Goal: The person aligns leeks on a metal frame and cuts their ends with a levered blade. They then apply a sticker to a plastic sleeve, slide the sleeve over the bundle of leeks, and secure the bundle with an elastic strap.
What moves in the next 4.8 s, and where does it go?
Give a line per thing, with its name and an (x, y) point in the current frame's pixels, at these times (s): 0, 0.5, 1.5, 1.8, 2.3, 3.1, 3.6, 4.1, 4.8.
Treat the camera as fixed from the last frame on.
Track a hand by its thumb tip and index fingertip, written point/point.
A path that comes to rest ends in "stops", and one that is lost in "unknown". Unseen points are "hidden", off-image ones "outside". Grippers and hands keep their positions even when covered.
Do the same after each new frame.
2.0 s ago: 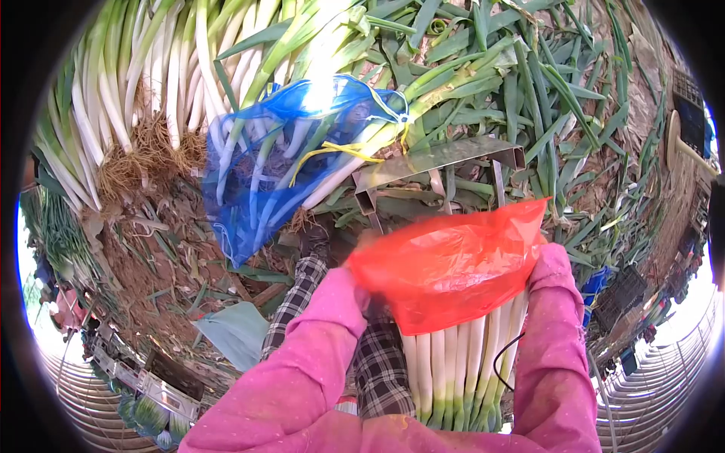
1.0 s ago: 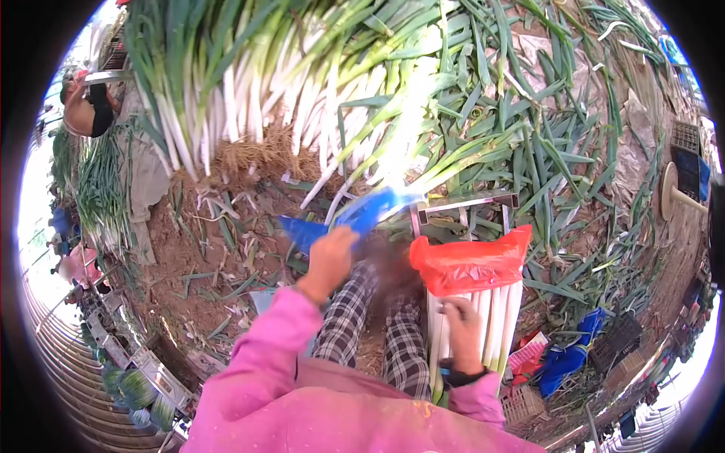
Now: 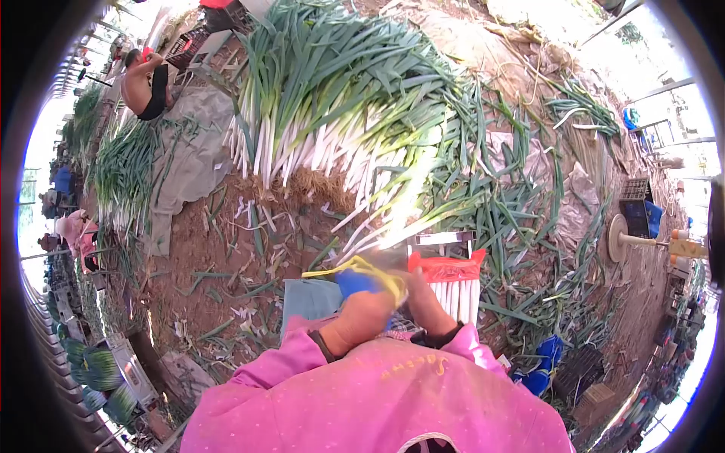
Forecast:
blue mesh bag with yellow drawstring: (360, 283) (323, 301) (341, 320) (293, 319) (272, 335) (353, 333) (340, 327) (276, 324) (268, 326)
left hand: (390, 308)/(395, 297) (393, 344)/(395, 324) (272, 302)/(303, 305) (343, 342)/(359, 331) (335, 333)/(344, 319) (345, 351)/(348, 335) (326, 362)/(327, 362) (367, 347)/(365, 334) (360, 348)/(358, 341)
right hand: (399, 281)/(389, 277) (395, 268)/(389, 251) (407, 349)/(397, 344) (387, 347)/(393, 322) (339, 355)/(358, 372) (340, 372)/(347, 365) (374, 334)/(373, 333) (377, 328)/(383, 336) (354, 353)/(372, 372)

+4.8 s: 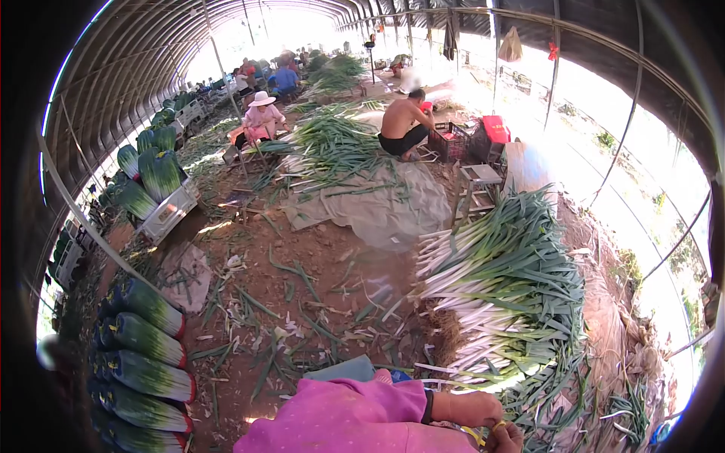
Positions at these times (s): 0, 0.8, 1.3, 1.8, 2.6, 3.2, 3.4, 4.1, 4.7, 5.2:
blue mesh bag with yellow drawstring: (400, 377) (407, 377) (411, 379) (480, 405) (511, 429) (515, 431) (507, 435) (494, 431) (462, 438) (461, 446)
left hand: (491, 427)/(491, 424) (504, 420)/(500, 418) (507, 424)/(506, 418) (512, 377)/(514, 373) (524, 427)/(521, 429) (510, 442)/(506, 435) (514, 416)/(513, 416) (502, 432)/(508, 432) (452, 430)/(458, 425) (453, 444)/(460, 437)
right hand: (505, 423)/(501, 437) (514, 415)/(507, 429) (519, 418)/(511, 421) (540, 426)/(537, 424) outside (513, 451)/(511, 447) outside (492, 452)/(514, 449) outside outside

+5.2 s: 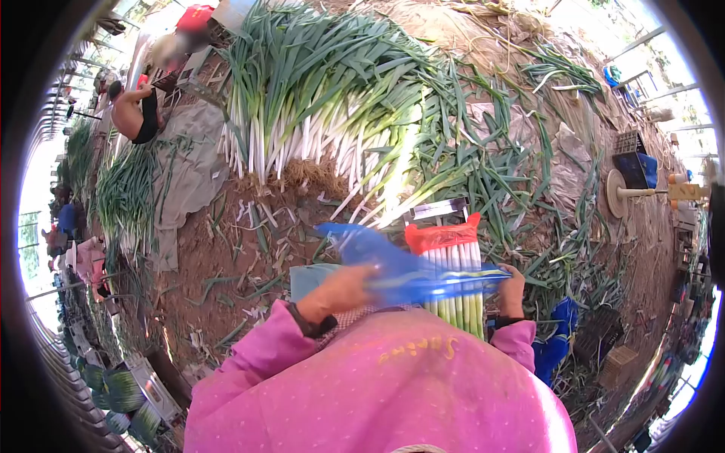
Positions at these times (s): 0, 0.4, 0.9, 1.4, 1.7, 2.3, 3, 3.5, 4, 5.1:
blue mesh bag with yellow drawstring: (397, 267) (406, 268) (403, 263) (408, 254) (433, 153) (431, 209) (438, 216) (437, 237) (440, 240) (443, 251)
left hand: (371, 287)/(371, 272) (364, 260)/(370, 253) (355, 243)/(360, 242) (357, 224)/(361, 225) (382, 124)/(388, 124) (417, 235)/(413, 238) (419, 243)/(419, 238) (413, 268)/(417, 263) (420, 266)/(420, 262) (418, 283)/(419, 280)
right hand: (497, 269)/(494, 264) (481, 287)/(485, 278) (472, 293)/(473, 288) (460, 298)/(459, 300) (501, 175)/(502, 172) (467, 225)/(467, 227) (479, 236)/(478, 233) (478, 260)/(477, 255) (476, 275)/(475, 271) (475, 252)/(475, 248)

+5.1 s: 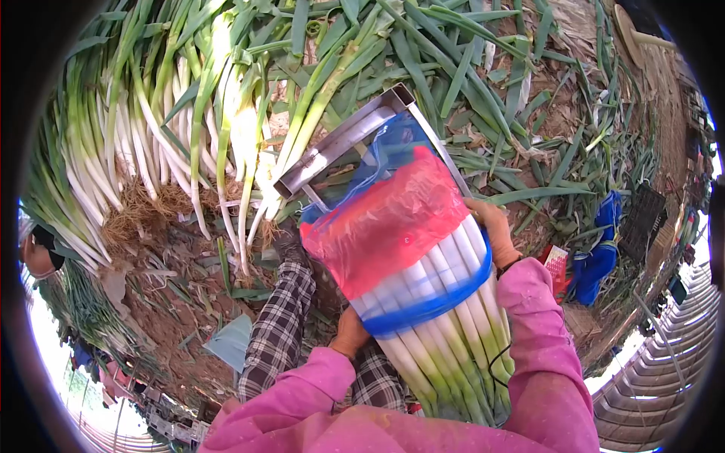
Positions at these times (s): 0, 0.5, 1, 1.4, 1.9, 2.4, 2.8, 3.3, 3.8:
blue mesh bag with yellow drawstring: (397, 232) (404, 248) (414, 259) (409, 257) (405, 256) (417, 264) (439, 288) (459, 306) (484, 310)
left hand: (372, 311)/(373, 301) (373, 330)/(378, 317) (380, 362)/(376, 351) (380, 315)/(383, 308) (389, 316)/(387, 307) (388, 358)/(384, 342) (400, 381)/(396, 379) (464, 370)/(458, 361) (510, 324)/(507, 315)
right hand: (471, 217)/(469, 206) (498, 294)/(493, 287) (513, 307)/(507, 296) (487, 273)/(478, 260) (493, 282)/(491, 281) (521, 315)/(523, 314) (531, 347)/(529, 345) (497, 401)/(523, 389) (483, 379)/(512, 373)

